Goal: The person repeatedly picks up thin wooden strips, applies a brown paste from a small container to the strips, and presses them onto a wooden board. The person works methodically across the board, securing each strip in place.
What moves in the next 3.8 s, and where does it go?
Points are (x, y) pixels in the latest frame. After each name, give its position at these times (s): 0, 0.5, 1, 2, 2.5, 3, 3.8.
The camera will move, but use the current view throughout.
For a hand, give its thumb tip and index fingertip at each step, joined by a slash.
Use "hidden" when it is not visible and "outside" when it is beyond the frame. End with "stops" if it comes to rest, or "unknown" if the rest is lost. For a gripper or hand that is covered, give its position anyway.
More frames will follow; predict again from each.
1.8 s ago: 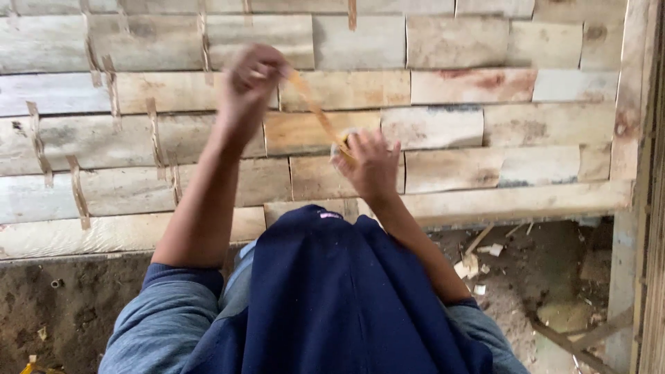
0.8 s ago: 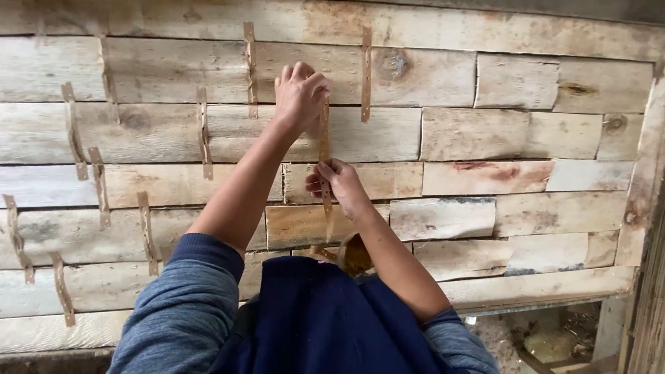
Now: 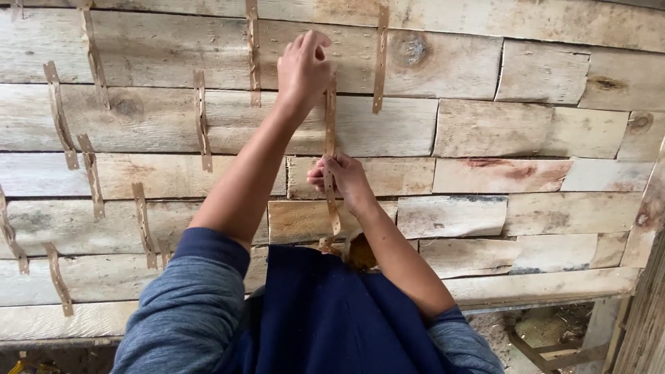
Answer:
perforated brown paper tape strip: (330, 140) (331, 152) (331, 154) (331, 183) (334, 186) (331, 174) (362, 193)
left hand: (315, 67)/(327, 47) (336, 113)/(339, 84) (337, 122)/(339, 83) (338, 144)/(342, 108) (346, 167)/(345, 107) (339, 172)/(344, 108) (334, 169)/(330, 97)
right hand: (323, 156)/(315, 170) (327, 156)/(317, 165) (324, 160)/(319, 173) (321, 161)/(319, 174) (325, 169)/(322, 179) (328, 175)/(323, 178) (329, 86)/(375, 51)

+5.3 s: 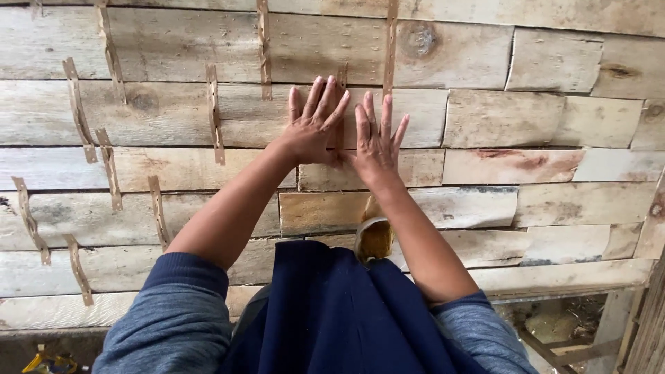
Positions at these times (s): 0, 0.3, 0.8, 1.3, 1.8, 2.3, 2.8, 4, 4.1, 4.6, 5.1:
perforated brown paper tape strip: (368, 204) (369, 217) (449, 272) (388, 277) (410, 301) (400, 254) (367, 260) (286, 296) (276, 282) (291, 217) (292, 193)
left hand: (338, 168)/(349, 95) (352, 157)/(345, 94) (399, 300)/(422, 273) (325, 290)/(343, 279) (370, 310)/(372, 304) (353, 277)/(353, 279) (361, 272)/(351, 235) (280, 289)/(281, 248) (265, 258)/(285, 238) (283, 169)/(281, 165) (277, 136)/(288, 134)
right hand: (340, 152)/(359, 107) (331, 171)/(352, 130) (484, 289)/(500, 271) (457, 269)/(450, 260) (467, 310)/(460, 294) (456, 216)/(500, 213) (358, 276)/(364, 257) (286, 308)/(291, 298) (285, 305)/(292, 300) (294, 246)/(295, 251) (291, 230)/(292, 236)

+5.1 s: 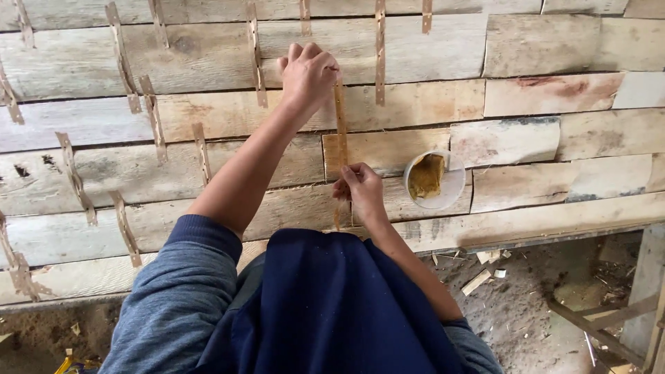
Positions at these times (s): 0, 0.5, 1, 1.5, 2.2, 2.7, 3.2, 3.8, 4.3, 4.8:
perforated brown paper tape strip: (341, 130) (339, 130) (340, 144) (341, 148) (340, 156) (405, 88) (398, 69) (404, 89) (395, 126) (392, 189)
left hand: (323, 71)/(333, 70) (323, 75)/(330, 61) (344, 106)/(346, 75) (350, 133)/(345, 76) (351, 154)/(344, 76) (347, 149)/(335, 71) (347, 148)/(333, 69) (346, 148)/(337, 71) (350, 139)/(356, 85) (396, 198)/(396, 196)
right hand: (343, 167)/(343, 175) (341, 165)/(344, 174) (340, 166)/(341, 174) (339, 165)/(342, 174) (335, 163)/(332, 170) (359, 108)/(400, 88) (337, 81)/(386, 44) (341, 119)/(377, 72) (346, 144)/(352, 134) (379, 186)/(383, 185)

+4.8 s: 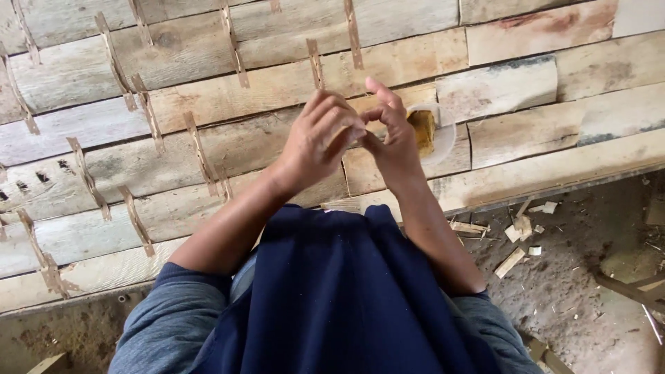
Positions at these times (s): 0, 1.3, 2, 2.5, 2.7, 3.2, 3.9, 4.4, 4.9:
perforated brown paper tape strip: (364, 127) (387, 120) (306, 150) (307, 137) (305, 134) (302, 133) (306, 143) (310, 153) (310, 162)
left hand: (365, 130)/(364, 127) (373, 101)/(373, 101) (297, 125)/(290, 116) (296, 99)/(295, 96) (296, 97)/(295, 93) (291, 100)/(280, 61) (307, 121)/(307, 97) (312, 138)/(305, 98) (313, 151)/(310, 118)
right hand: (355, 130)/(358, 127) (398, 161)/(412, 133) (310, 171)/(303, 166) (306, 162)/(303, 175) (303, 159)/(300, 171) (301, 158)/(297, 169) (300, 162)/(295, 176) (306, 168)/(303, 183) (304, 170)/(300, 183)

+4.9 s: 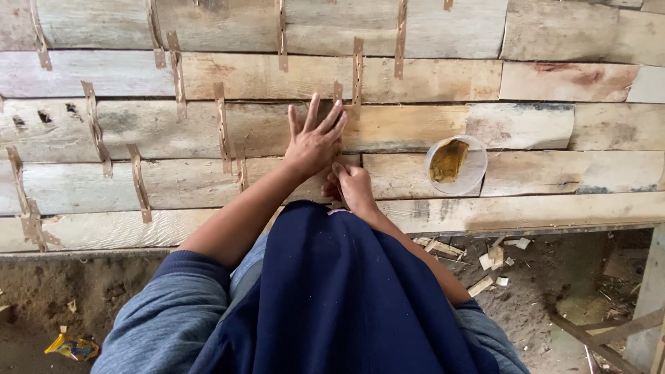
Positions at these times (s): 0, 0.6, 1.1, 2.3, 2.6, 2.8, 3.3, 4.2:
perforated brown paper tape strip: (338, 159) (338, 164) (383, 95) (361, 137) (358, 162) (373, 191) (455, 160) (451, 159)
left hand: (342, 148)/(347, 115) (340, 165)/(346, 116) (341, 167)/(332, 103) (342, 163)/(349, 114) (364, 159)/(361, 154) (370, 165)/(365, 161) (449, 152)/(444, 142) (454, 140)/(456, 130)
right hand: (331, 166)/(324, 178) (328, 169)/(324, 184) (348, 112)/(373, 94) (344, 153)/(357, 146) (351, 168)/(350, 167) (362, 180)/(364, 164) (464, 193)/(474, 171) (438, 181)/(465, 157)

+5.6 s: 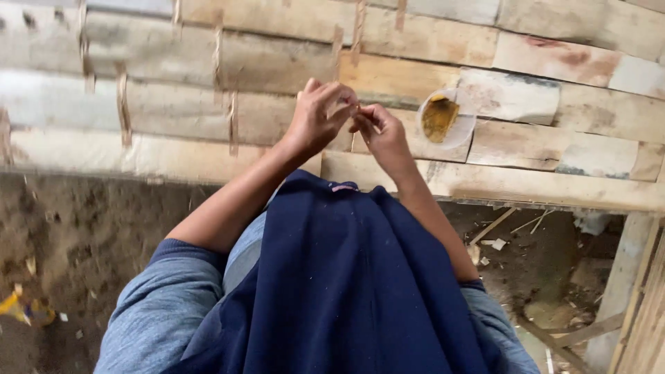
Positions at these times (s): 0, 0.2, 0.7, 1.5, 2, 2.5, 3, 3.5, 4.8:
perforated brown paper tape strip: (356, 110) (345, 127) (313, 156) (310, 156) (317, 168) (313, 171) (319, 166) stops
left hand: (355, 108)/(354, 104) (320, 122)/(325, 89) (308, 181)/(305, 160) (311, 182)/(303, 161) (313, 181)/(296, 158) (314, 177)/(296, 165) (315, 171)/(309, 165) (328, 169)/(308, 164) (313, 176)/(311, 169)
right hand: (355, 118)/(352, 115) (348, 134)/(348, 139) (324, 168)/(317, 156) (325, 172)/(319, 155) (324, 173)/(323, 175) (318, 178)/(326, 177) (323, 173)/(333, 170) (331, 171)/(336, 170) (333, 166)/(335, 160)

